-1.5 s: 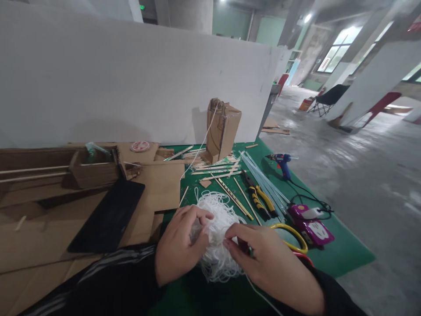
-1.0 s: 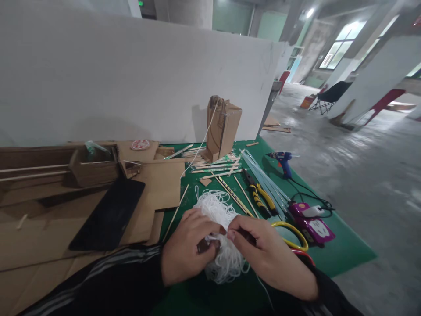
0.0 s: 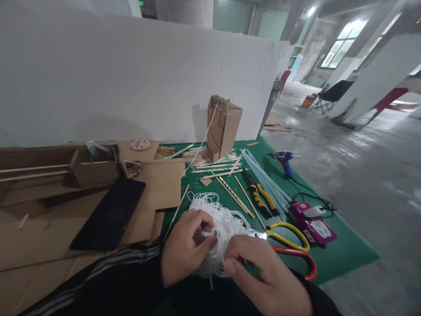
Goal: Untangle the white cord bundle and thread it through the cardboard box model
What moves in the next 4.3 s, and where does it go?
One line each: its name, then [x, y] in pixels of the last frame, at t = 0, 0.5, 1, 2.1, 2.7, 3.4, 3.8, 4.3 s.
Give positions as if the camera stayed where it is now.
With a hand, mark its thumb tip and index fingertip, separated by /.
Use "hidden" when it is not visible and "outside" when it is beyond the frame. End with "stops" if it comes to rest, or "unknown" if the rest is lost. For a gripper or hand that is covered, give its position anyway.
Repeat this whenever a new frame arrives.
white cord bundle: [218, 237] [216, 238] [215, 247] [216, 248] [220, 248] [219, 247] stops
left hand: [214, 232]/[211, 232] [217, 230]/[216, 231] [219, 228]/[213, 232] [214, 231]/[216, 227] [216, 232]/[217, 225] [231, 244]/[230, 224] [220, 224]/[216, 236] [216, 220]/[214, 230]
right hand: [227, 259]/[233, 275] [221, 239]/[222, 239] [222, 234]/[229, 244] [226, 230]/[230, 232] [247, 257]/[247, 269] [248, 215]/[246, 229] [244, 227]/[240, 239] [233, 231]/[232, 235]

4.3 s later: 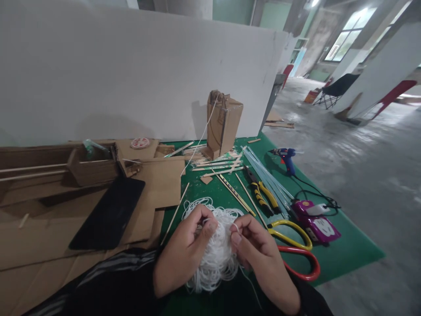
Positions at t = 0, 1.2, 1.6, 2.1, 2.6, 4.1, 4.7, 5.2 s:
left hand: [215, 220]/[214, 230] [222, 236]/[230, 237] [222, 240]/[219, 241] [219, 233]/[216, 235] [213, 231]/[215, 232] [215, 227]/[220, 239] [213, 234]/[220, 237] [223, 242]/[220, 247]
right hand: [233, 231]/[232, 235] [235, 235]/[234, 240] [235, 238]/[232, 242] [234, 241]/[232, 246] [225, 237]/[224, 232] [237, 234]/[234, 230] [235, 229]/[232, 236] [231, 226]/[231, 237]

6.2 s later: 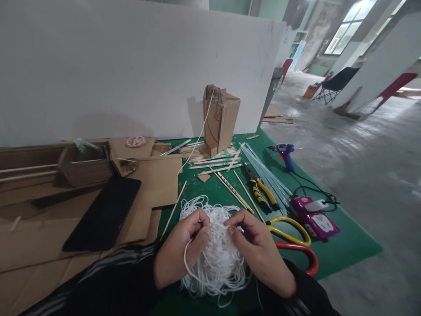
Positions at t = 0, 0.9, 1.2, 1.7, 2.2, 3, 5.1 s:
left hand: [212, 225]/[206, 235] [208, 229]/[207, 235] [195, 224]/[201, 224] [196, 228]/[201, 231] [197, 229]/[203, 233] [216, 244]/[224, 236] [200, 231]/[200, 234]
right hand: [229, 228]/[227, 229] [231, 231]/[222, 234] [230, 233]/[222, 233] [224, 239]/[220, 235] [224, 241]/[223, 239] [225, 239]/[226, 237] unknown

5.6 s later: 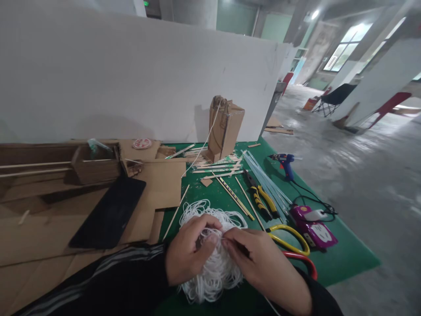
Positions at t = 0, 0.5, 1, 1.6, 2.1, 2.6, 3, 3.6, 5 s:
left hand: [214, 236]/[220, 230] [214, 228]/[216, 233] [217, 239]/[220, 233] [215, 244]/[214, 245] [218, 241]/[217, 237] [218, 237]/[216, 235] [217, 235]/[213, 236] [213, 234]/[209, 233] [213, 238]/[218, 238]
right hand: [228, 242]/[225, 250] [233, 228]/[227, 234] [231, 227]/[225, 235] [223, 221]/[221, 235] [225, 212]/[224, 226] [220, 215]/[217, 226] [229, 209]/[226, 220] [220, 239]/[221, 236] [223, 240]/[224, 242]

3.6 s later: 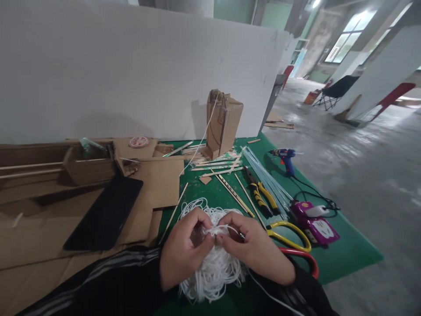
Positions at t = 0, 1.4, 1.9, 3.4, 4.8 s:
left hand: [211, 233]/[207, 233] [212, 238]/[217, 237] [212, 237]/[213, 235] stops
right hand: [218, 239]/[219, 236] [222, 239]/[223, 241] [222, 239]/[222, 240] [223, 245]/[220, 242] [231, 253]/[224, 248]

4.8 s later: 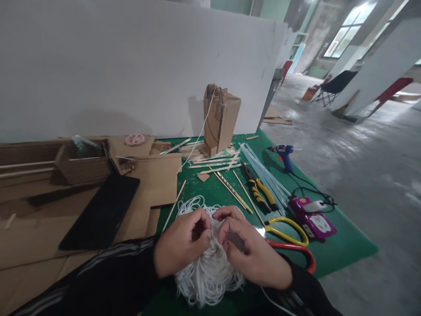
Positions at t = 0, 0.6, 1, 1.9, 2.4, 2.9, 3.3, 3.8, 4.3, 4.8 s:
left hand: [209, 231]/[208, 235] [208, 234]/[208, 236] [208, 233]/[208, 237] [206, 232]/[204, 236] [207, 232]/[206, 235] [215, 239]/[215, 230] [208, 225]/[208, 227] stops
right hand: [229, 250]/[221, 245] [236, 263]/[242, 258] [244, 264]/[252, 260] unknown

